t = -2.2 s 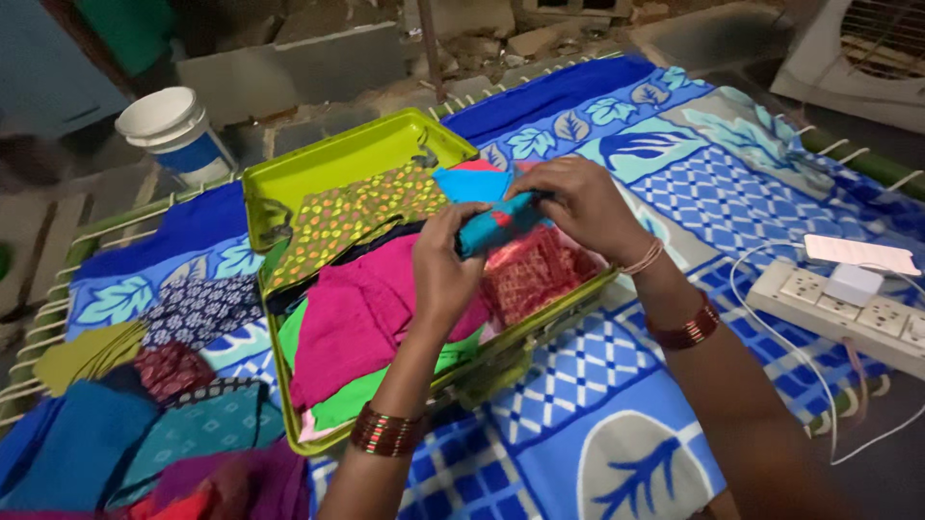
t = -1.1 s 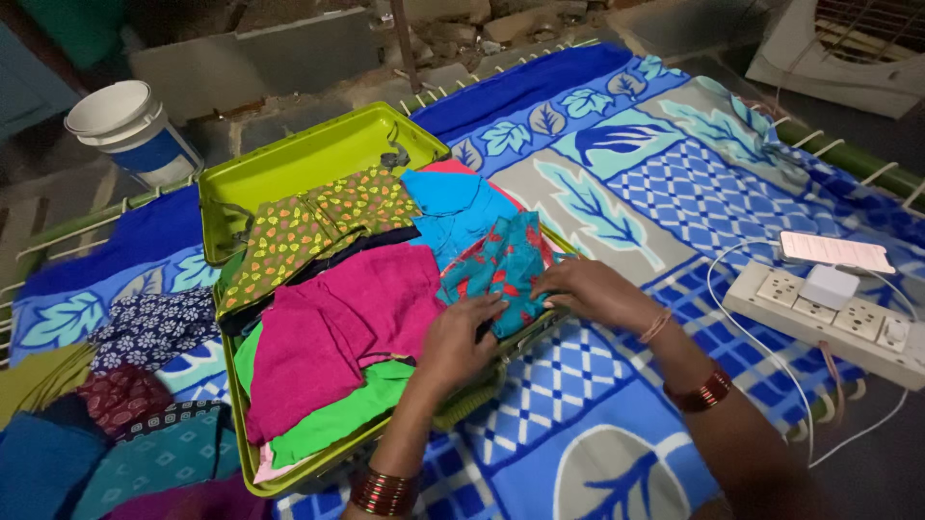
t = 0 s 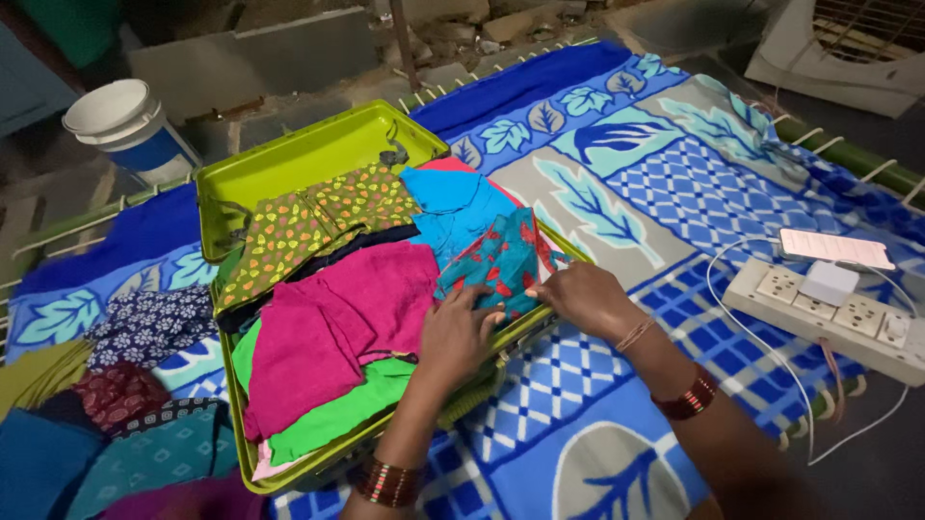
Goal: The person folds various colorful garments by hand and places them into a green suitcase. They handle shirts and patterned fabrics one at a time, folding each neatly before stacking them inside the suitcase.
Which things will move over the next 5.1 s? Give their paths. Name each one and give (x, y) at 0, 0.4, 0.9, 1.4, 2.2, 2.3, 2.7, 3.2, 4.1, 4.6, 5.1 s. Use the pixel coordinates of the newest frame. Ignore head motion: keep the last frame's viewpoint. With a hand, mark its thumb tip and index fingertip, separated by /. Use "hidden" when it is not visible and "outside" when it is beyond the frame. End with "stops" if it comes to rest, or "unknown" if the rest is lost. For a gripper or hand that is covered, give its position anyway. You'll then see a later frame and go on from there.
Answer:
left hand: (499, 320)/(498, 311) (503, 326)/(505, 299) (503, 323)/(510, 308) (503, 323)/(503, 304) (503, 327)/(484, 274) (505, 326)/(483, 274) (505, 326)/(483, 276) (504, 325)/(484, 276) (291, 405)/(278, 390) outside (36, 518)/outside
right hand: (531, 294)/(550, 299) (530, 285)/(549, 290) (520, 275)/(518, 244) (492, 277)/(502, 244) (497, 279)/(506, 238) (505, 273)/(512, 235) (509, 265)/(511, 233) (500, 275)/(516, 240) (388, 349)/(373, 313) (243, 480)/(232, 445) (235, 483)/(227, 444)

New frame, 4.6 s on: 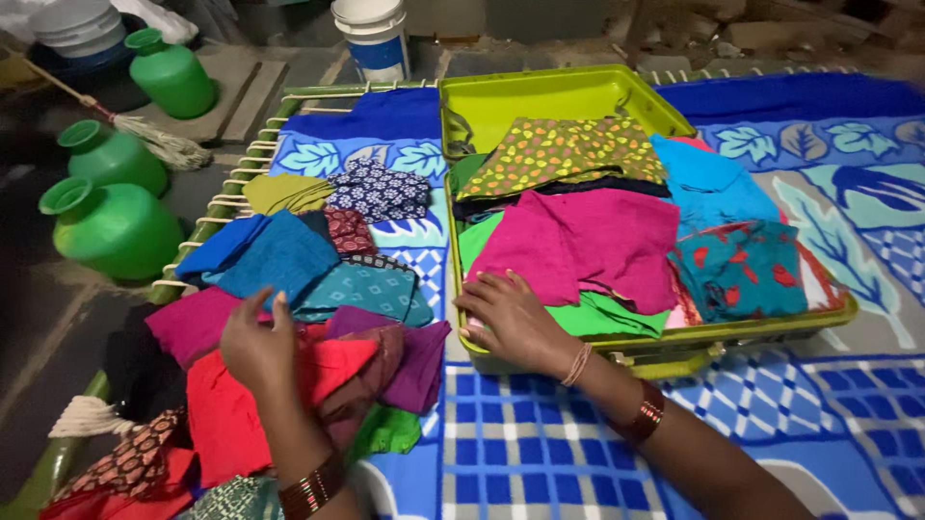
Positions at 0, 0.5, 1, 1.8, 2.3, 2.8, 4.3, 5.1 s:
plain dark teal-blue garment: (277, 257) (276, 256) (276, 260) (575, 235) (650, 284) (754, 203) (726, 259) (720, 263)
left hand: (284, 296)/(268, 291) (281, 290)/(246, 291) (258, 277)/(240, 275) (542, 275)/(551, 227) (642, 287)/(649, 257) (678, 264)/(712, 237) (708, 317)/(725, 275) (667, 335)/(725, 271)
right hand: (464, 333)/(459, 303) (456, 332)/(453, 301) (455, 335)/(454, 302) (620, 241)/(669, 175) (702, 285)/(675, 262) (816, 263)/(784, 234) (755, 312)/(752, 309) (758, 320)/(758, 315)

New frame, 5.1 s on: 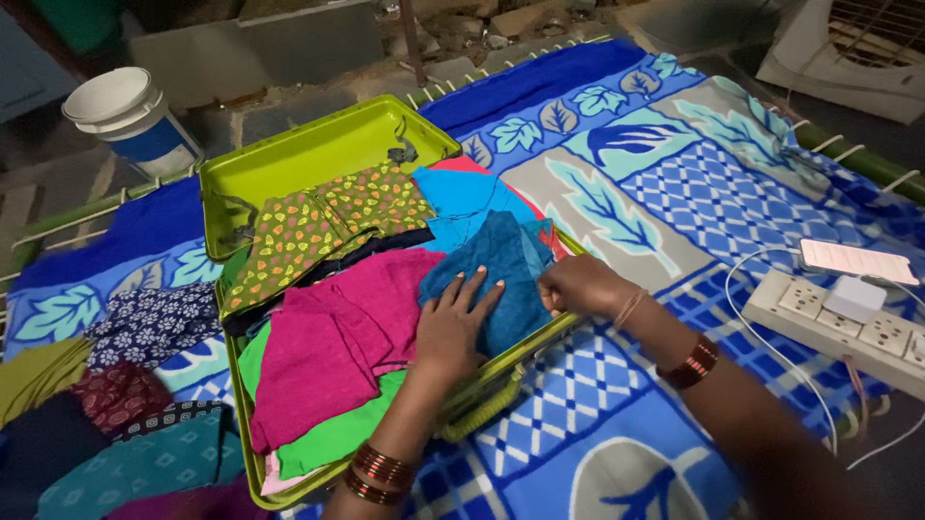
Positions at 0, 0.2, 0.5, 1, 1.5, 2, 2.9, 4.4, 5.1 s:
plain dark teal-blue garment: (499, 274) (501, 275) (508, 275) (507, 278) (501, 293) (501, 298) (506, 280) stops
left hand: (483, 362)/(502, 283) (480, 349)/(505, 282) (484, 353)/(503, 277) (473, 358)/(506, 292) (476, 361)/(503, 288) (476, 358)/(505, 294) (251, 442)/(254, 417) outside outside
right hand: (556, 306)/(555, 301) (555, 309)/(553, 308) (577, 278)/(574, 275) (577, 288)/(583, 289) (487, 278)/(476, 241) (487, 278)/(476, 244) (390, 321)/(373, 285) outside outside

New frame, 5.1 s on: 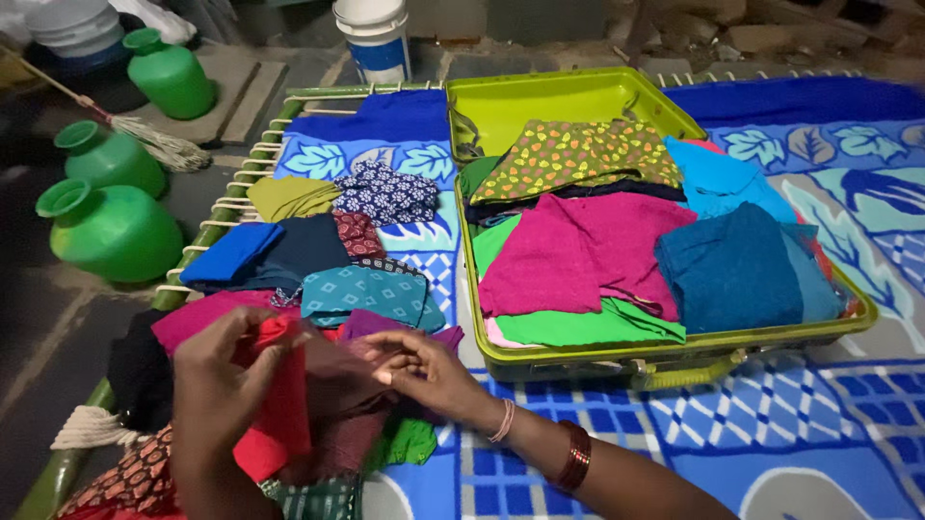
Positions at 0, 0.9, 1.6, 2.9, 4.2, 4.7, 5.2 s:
bright red blouse: (272, 397) (387, 282) (482, 243) (603, 275) (593, 275) stops
left hand: (280, 344)/(271, 324) (301, 115)/(255, 136) (347, 188)/(319, 180) (523, 281)/(505, 258) (604, 305)/(582, 237) (606, 304)/(582, 237) (592, 317)/(584, 244)
right hand: (381, 377)/(368, 340) (475, 298)/(432, 282) (607, 211)/(595, 181) (678, 231)/(693, 201) (601, 240)/(625, 200) (624, 289)/(630, 227) (617, 314)/(622, 244)

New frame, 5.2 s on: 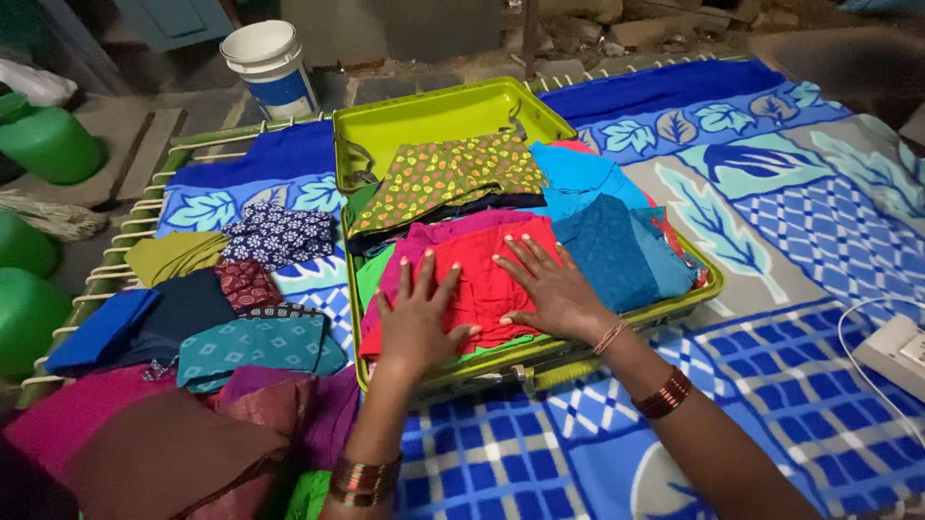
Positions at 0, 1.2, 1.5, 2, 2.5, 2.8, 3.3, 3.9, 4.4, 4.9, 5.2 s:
plain brown garment: (166, 459) (166, 459) (166, 459) (166, 459) (166, 459) (166, 459) (153, 472) (170, 477) (122, 493) (134, 482) (143, 489)
left hand: (475, 333)/(457, 263) (398, 354)/(421, 301) (395, 349)/(420, 296) (401, 345)/(424, 298) (370, 374)/(379, 332) (252, 368)/(242, 342) (52, 435)/(47, 429) (126, 406)/(118, 403) (236, 400)/(239, 375) (239, 407)/(248, 384) (231, 431)/(230, 408)
right hand: (503, 324)/(497, 256) (506, 332)/(495, 261) (515, 342)/(494, 265) (525, 354)/(490, 270) (535, 329)/(510, 272) (456, 349)/(434, 309) (401, 382)/(378, 380) (278, 473)/(249, 437) (262, 439)/(248, 432) (271, 429)/(249, 430) (278, 424)/(247, 425)

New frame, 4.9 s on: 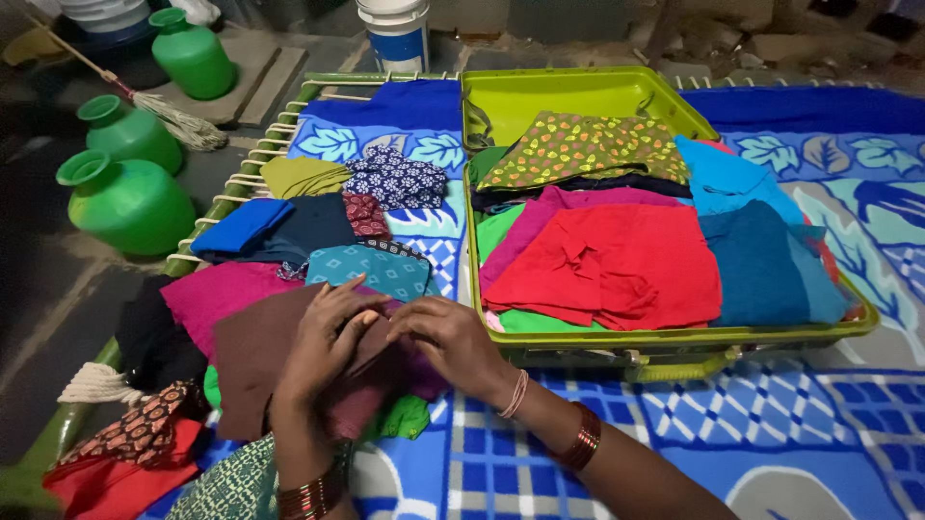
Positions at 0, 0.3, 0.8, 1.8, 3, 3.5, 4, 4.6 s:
plain brown garment: (289, 354) (303, 359) (453, 299) (834, 241) (702, 248) (701, 212) (682, 210) (686, 215)
left hand: (375, 316)/(383, 299) (380, 332)/(379, 312) (487, 264)/(477, 241) (762, 239)/(759, 229) (709, 238)/(698, 198) (727, 238)/(717, 197) (757, 267)/(740, 225) (747, 274)/(731, 229)
right hand: (409, 341)/(394, 335) (422, 336)/(402, 329) (478, 341)/(484, 251) outside/(924, 156) (693, 175)/(708, 162) (696, 151)/(721, 115) (677, 155)/(696, 130) (644, 208)/(649, 187)

